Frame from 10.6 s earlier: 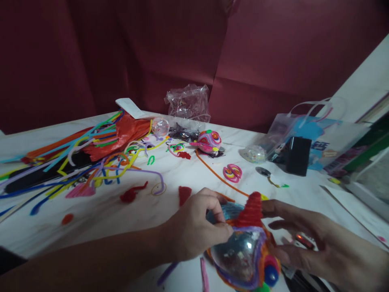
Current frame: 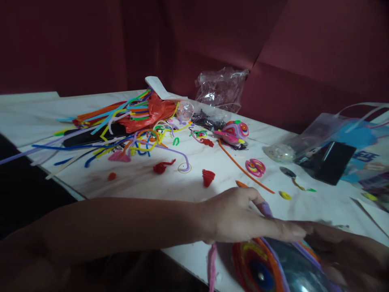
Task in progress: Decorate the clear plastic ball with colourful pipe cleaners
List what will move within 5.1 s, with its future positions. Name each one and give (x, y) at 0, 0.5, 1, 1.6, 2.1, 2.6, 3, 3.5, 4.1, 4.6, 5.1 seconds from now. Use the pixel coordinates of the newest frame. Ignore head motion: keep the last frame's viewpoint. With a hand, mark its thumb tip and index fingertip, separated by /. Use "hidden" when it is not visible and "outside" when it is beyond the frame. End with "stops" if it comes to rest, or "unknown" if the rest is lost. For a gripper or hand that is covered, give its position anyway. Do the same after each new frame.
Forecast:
clear plastic ball decorated with pipe cleaners: (286, 266) (287, 268) (281, 267) (291, 272) (288, 255) (278, 247) (279, 246) (279, 246) (279, 246) (281, 249) (284, 255)
left hand: (314, 247)/(272, 224) (265, 231)/(253, 229) (253, 218)/(258, 216) outside/(290, 231) (271, 255)/(277, 232) (259, 240)/(269, 226) (264, 245)/(268, 225) (257, 246)/(263, 225) (257, 241)/(265, 221) (263, 253)/(266, 223) (268, 250)/(269, 227)

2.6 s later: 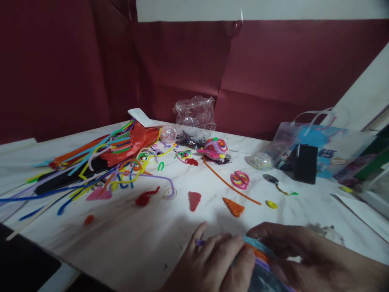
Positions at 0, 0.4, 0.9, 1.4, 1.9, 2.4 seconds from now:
clear plastic ball decorated with pipe cleaners: (260, 274) (260, 273) (260, 273) (261, 273) (261, 277) (263, 285)
left hand: (240, 271)/(249, 251) (243, 276)/(247, 250) (238, 279)/(244, 250) (239, 272)/(245, 246) (244, 286)/(246, 248) (246, 282)/(247, 253)
right hand: (274, 264)/(250, 240) (271, 265)/(249, 241) (267, 261)/(248, 240) (263, 260)/(247, 242) (265, 260)/(244, 231) unknown

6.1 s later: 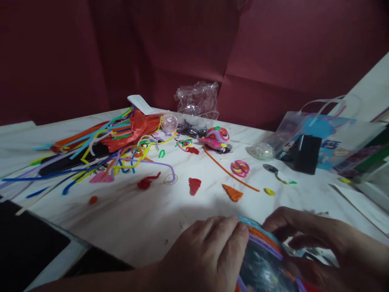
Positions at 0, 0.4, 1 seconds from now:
clear plastic ball decorated with pipe cleaners: (260, 261) (264, 263) (250, 249)
left hand: outside/(247, 230) (236, 257)/(251, 244) (234, 265)/(239, 249)

